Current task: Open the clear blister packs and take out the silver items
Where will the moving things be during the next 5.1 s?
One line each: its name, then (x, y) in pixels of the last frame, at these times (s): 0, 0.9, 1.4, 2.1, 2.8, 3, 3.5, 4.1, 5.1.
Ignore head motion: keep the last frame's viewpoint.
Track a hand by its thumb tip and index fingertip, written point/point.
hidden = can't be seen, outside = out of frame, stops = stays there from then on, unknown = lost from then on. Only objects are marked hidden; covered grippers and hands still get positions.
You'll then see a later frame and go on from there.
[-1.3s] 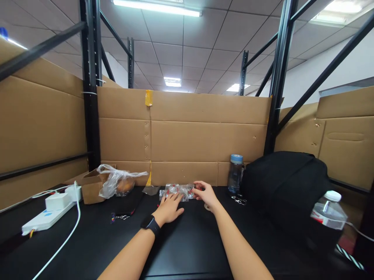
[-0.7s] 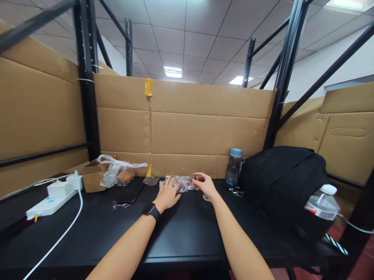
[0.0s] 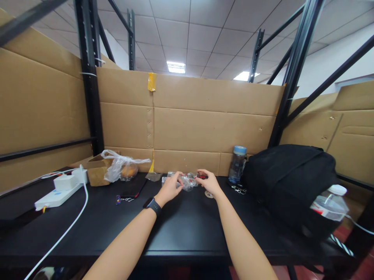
clear packet with silver items: (188, 182) (190, 194) (190, 194) (190, 194) (186, 193) (186, 194) (187, 194) (187, 184) (188, 190)
left hand: (182, 186)/(186, 176) (185, 205)/(192, 202) (181, 204)/(192, 203) (181, 203)/(193, 204) (173, 202)/(187, 203) (171, 202)/(186, 204) (176, 196)/(183, 187) (183, 186)/(182, 187) unknown
right hand: (196, 179)/(197, 172) (197, 202)/(194, 194) (194, 202)/(194, 194) (193, 197)/(193, 188) (188, 194)/(190, 185) (188, 192)/(190, 184) (195, 190)/(193, 188) (192, 188)/(193, 188) (196, 197)/(192, 187)

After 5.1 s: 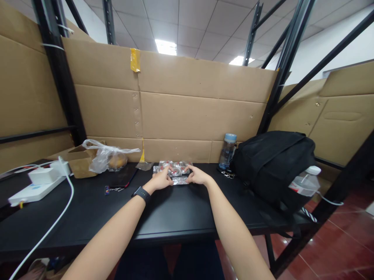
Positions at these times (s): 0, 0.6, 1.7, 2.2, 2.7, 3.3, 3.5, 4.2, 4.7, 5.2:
round silver disc: hidden hidden hidden hidden hidden (199, 178) (198, 180) (179, 168) (177, 167) (176, 168)
small red piece: hidden hidden hidden hidden hidden (158, 181) (160, 182) (171, 170) (174, 167) (174, 168)
right hand: (187, 183)/(184, 174) (186, 186)/(182, 181) (184, 179)/(184, 179) (185, 180)/(184, 180) (190, 173)/(189, 171) (200, 186)/(198, 177) (200, 186)/(197, 179) (180, 176)/(179, 165) (177, 175)/(179, 165) (177, 174)/(178, 167)

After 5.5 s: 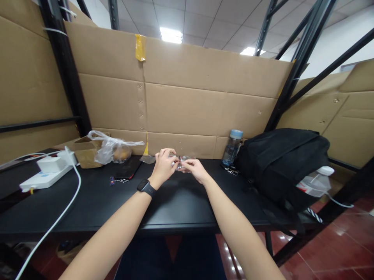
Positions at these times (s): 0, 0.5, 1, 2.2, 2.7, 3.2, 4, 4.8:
round silver disc: (181, 163) (182, 163) (187, 168) (183, 182) stops
round silver disc: hidden hidden hidden (200, 177) (200, 177) (191, 164) (184, 161) (183, 160)
small red piece: (179, 163) (180, 163) hidden (185, 179) stops
small red piece: hidden hidden hidden (170, 179) (177, 169) (179, 165) (181, 162) (182, 161)
left hand: (178, 162)/(179, 163) (180, 164)/(180, 165) (182, 169)/(182, 169) (169, 180)/(168, 179) (178, 172)/(178, 171) (179, 165)/(180, 165) (181, 162)/(182, 163) (181, 161)/(183, 161)
right hand: (182, 164)/(180, 164) (181, 166)/(182, 167) (183, 171)/(183, 171) (202, 183)/(200, 175) (202, 184)/(197, 176) (192, 172)/(188, 163) (185, 168)/(185, 156) (184, 168)/(186, 161)

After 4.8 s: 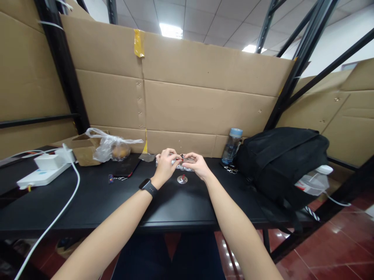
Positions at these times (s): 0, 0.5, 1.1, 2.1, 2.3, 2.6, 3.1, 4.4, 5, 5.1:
small clear plastic bag: (147, 157) (147, 157) (147, 157) (147, 157) (147, 157) (147, 157) (145, 157) (185, 170) (180, 162) (179, 163)
round silver disc: (182, 180) (182, 180) (182, 180) (182, 180) (182, 180) (182, 180) (182, 180) (186, 173) (183, 165) (183, 165)
round silver disc: (182, 159) (183, 158) (182, 160) (187, 164) (188, 165) (186, 169) (192, 177) hidden hidden hidden
small red piece: (181, 159) (180, 159) (180, 160) (184, 164) (185, 167) (189, 167) (194, 174) hidden hidden hidden
left hand: (180, 160)/(182, 160) (180, 159)/(181, 158) (180, 159)/(181, 159) (182, 164)/(183, 161) (183, 172)/(184, 167) (174, 165)/(174, 162) (160, 163)/(158, 156) (181, 171)/(182, 174) (178, 158)/(179, 158) (179, 158)/(179, 159)
right hand: (183, 167)/(185, 159) (184, 166)/(186, 158) (184, 164)/(184, 161) (184, 165)/(185, 166) (184, 166)/(185, 166) (189, 166)/(189, 168) (195, 174)/(195, 174) (189, 173)/(190, 173) (182, 160)/(183, 160) (182, 160)/(183, 160)

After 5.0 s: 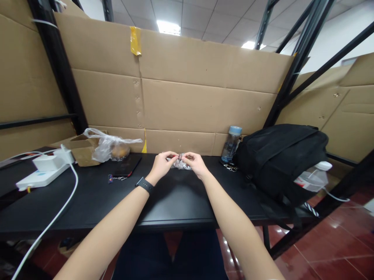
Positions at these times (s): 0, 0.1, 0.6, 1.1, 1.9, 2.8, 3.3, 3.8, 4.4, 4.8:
small clear plastic bag: (179, 161) (178, 161) (178, 162) (180, 163) (181, 170) stops
left hand: (178, 157)/(179, 157) (178, 157)/(179, 157) (178, 158)/(179, 159) (175, 161)/(177, 157) (174, 174)/(180, 177) (172, 179)/(185, 177) (173, 179)/(185, 179) (173, 180)/(185, 180) (171, 180)/(185, 181) (170, 180)/(184, 182)
right hand: (181, 159)/(183, 159) (181, 159)/(183, 159) (182, 161)/(181, 154) (182, 163)/(182, 154) (187, 169)/(182, 161) (190, 178)/(187, 171) (189, 179)/(188, 172) (190, 178)/(188, 171) (185, 177)/(185, 169) (183, 171)/(184, 163)

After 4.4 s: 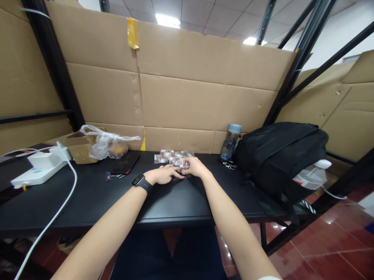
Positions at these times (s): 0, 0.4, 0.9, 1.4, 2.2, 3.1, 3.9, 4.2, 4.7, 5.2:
small clear plastic bag: (182, 170) (182, 170) (184, 168) (181, 166) (179, 163) (177, 166) (176, 166) (176, 166) (176, 168) (168, 163)
left hand: (170, 178)/(184, 179) (169, 177)/(183, 179) (170, 176)/(181, 176) (177, 169)/(176, 170) (174, 167)/(172, 166) (169, 174)/(173, 170) (170, 164)/(171, 166) (170, 167)/(171, 167) (168, 169)/(170, 169) (162, 162)/(163, 163)
right hand: (184, 175)/(184, 167) (182, 169)/(183, 161) (183, 169)/(183, 163) (186, 172)/(185, 170) (185, 167)/(184, 159) (182, 171)/(180, 171) (179, 168)/(178, 163) stops

